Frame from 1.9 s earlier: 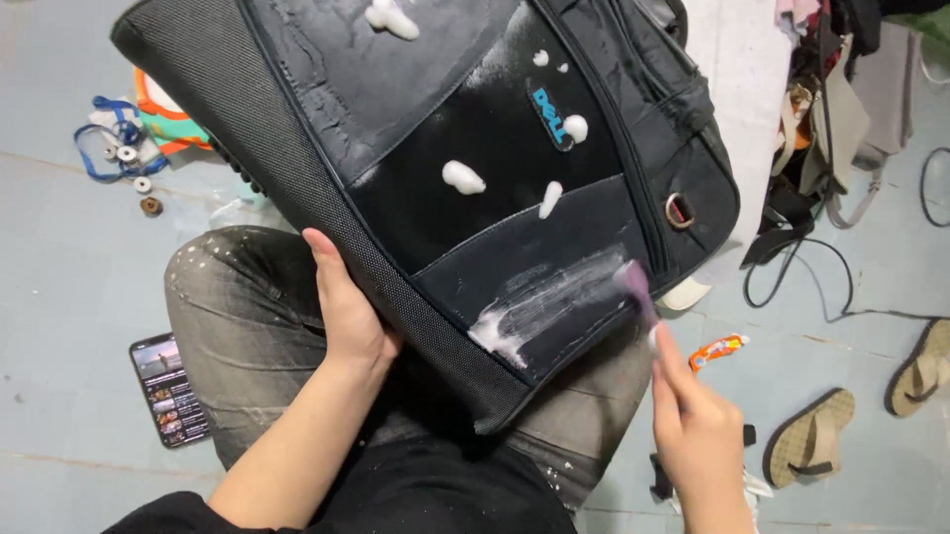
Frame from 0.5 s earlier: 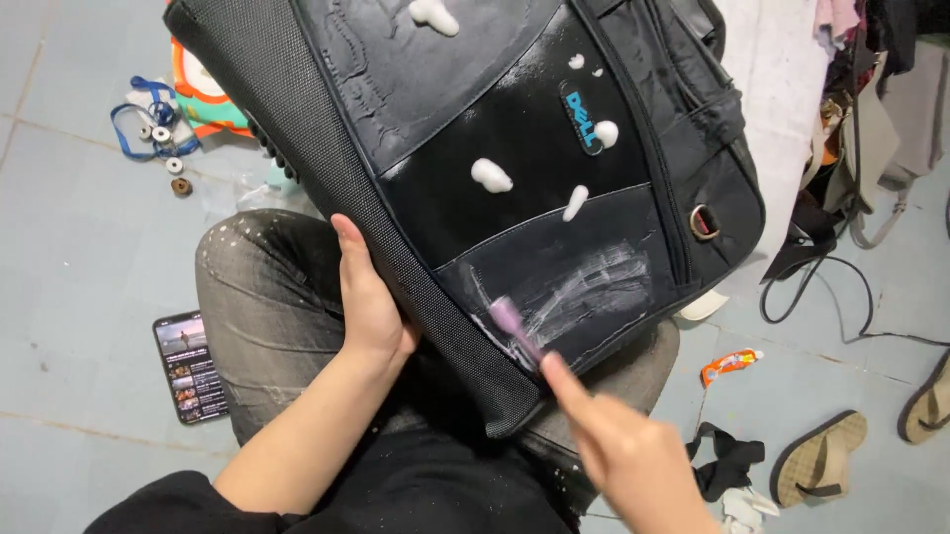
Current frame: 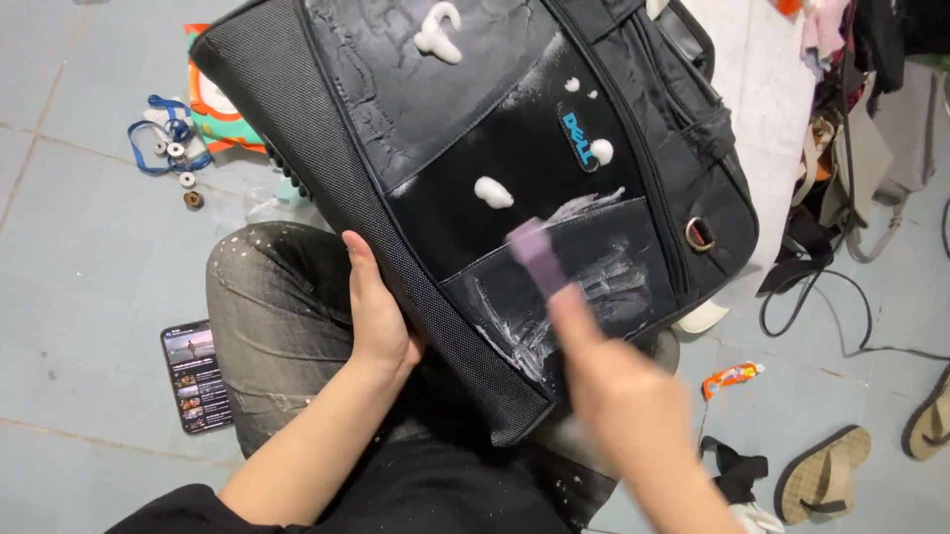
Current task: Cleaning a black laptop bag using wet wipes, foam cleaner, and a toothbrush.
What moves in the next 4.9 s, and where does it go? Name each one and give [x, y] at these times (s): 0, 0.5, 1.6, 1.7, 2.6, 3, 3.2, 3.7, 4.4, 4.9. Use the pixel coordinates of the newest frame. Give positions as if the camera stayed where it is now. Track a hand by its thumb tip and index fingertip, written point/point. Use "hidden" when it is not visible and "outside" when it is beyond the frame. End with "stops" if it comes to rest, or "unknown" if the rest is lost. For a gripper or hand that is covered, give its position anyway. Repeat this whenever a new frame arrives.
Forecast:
black Dell laptop bag: [493, 171] [487, 178] [488, 172] [489, 173] [488, 185] [500, 172] [496, 171] [495, 181] stops
light purple toothbrush: [552, 282] [611, 214] [583, 204] [595, 214] [596, 152] [494, 303] [536, 266] [584, 269] [499, 152] [475, 64]
left hand: [345, 243]/[404, 213] [344, 248]/[403, 223] [346, 265]/[405, 226] [346, 268]/[405, 231] [355, 276]/[409, 240] [363, 275]/[418, 241] [362, 290]/[430, 248] [392, 312]/[440, 273] [398, 311]/[450, 259] [392, 310]/[448, 260]
right hand: [583, 353]/[573, 289] [619, 306]/[623, 237] [598, 292]/[601, 220] [625, 297]/[616, 231] [617, 227]/[612, 164] [561, 360]/[537, 300] [576, 358]/[553, 285] [611, 373]/[596, 288] [549, 223]/[522, 157] [515, 144]/[497, 78]

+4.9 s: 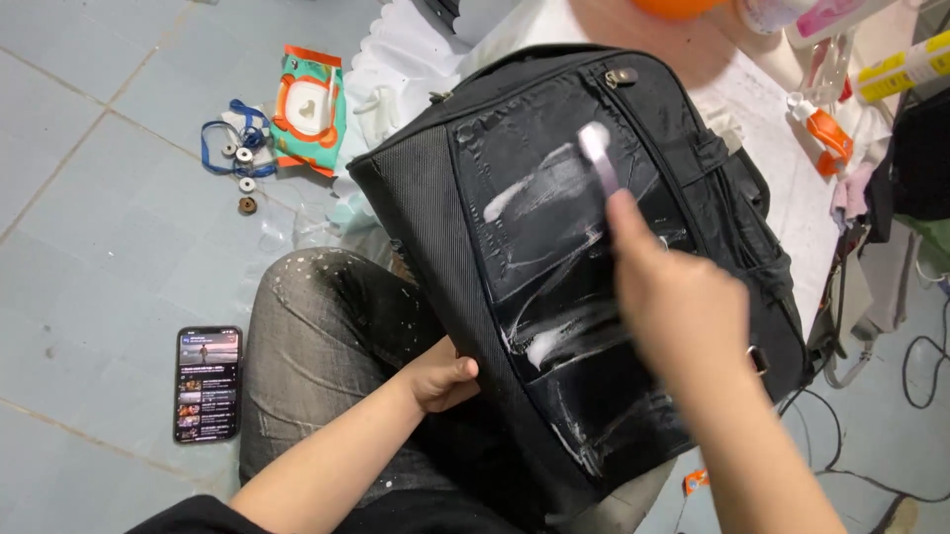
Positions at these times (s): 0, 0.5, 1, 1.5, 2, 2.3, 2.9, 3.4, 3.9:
black Dell laptop bag: [582, 279] [572, 265] [573, 262] [574, 266] [574, 262] [572, 255] [576, 249] [584, 260] [585, 255]
light purple toothbrush: [610, 181] [644, 214] [639, 204] [623, 173] [643, 174] [612, 176] [504, 175] [506, 211] [589, 177]
right hand: [628, 255]/[627, 197] [662, 289]/[659, 230] [660, 271]/[654, 220] [648, 239]/[640, 186] [656, 241]/[654, 194] [636, 251]/[630, 189] [536, 241]/[525, 182] [548, 283]/[534, 213] [604, 261]/[605, 192]

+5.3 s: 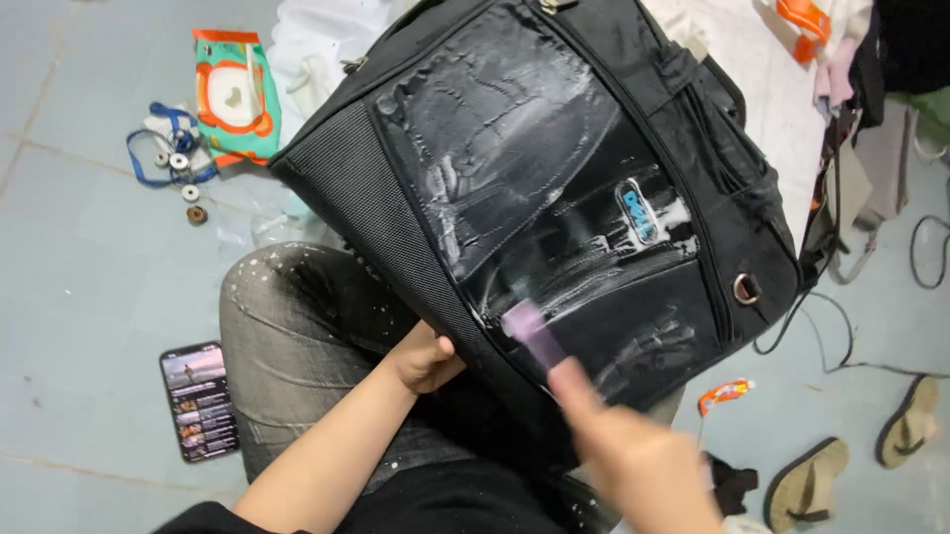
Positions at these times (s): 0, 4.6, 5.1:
light purple toothbrush: [546, 352] [555, 375] [530, 369]
right hand: [592, 436]/[567, 371] [596, 451]/[576, 391] [588, 454]/[555, 389]

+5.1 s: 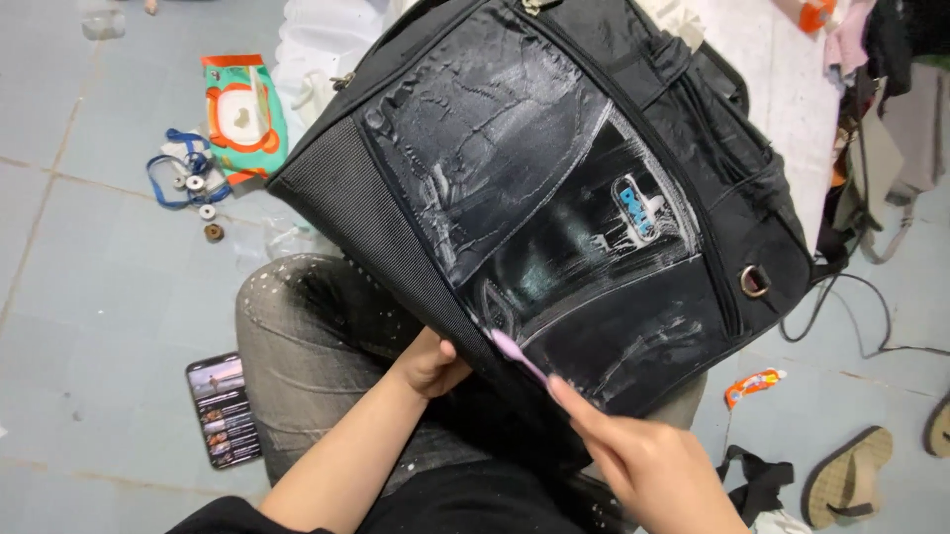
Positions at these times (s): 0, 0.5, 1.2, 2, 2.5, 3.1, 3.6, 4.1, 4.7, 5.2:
light purple toothbrush: [533, 368] [695, 271] [546, 324] [702, 265] [689, 237] [636, 192] [629, 154] [628, 214] [569, 281] [539, 332]
right hand: [598, 450]/[559, 386] [701, 353]/[708, 296] [591, 391]/[573, 336] [729, 344]/[718, 293] [718, 322]/[707, 269] [674, 277]/[662, 218] [656, 243]/[648, 184] [646, 307]/[637, 233] [620, 357]/[604, 291] [604, 396]/[585, 332]

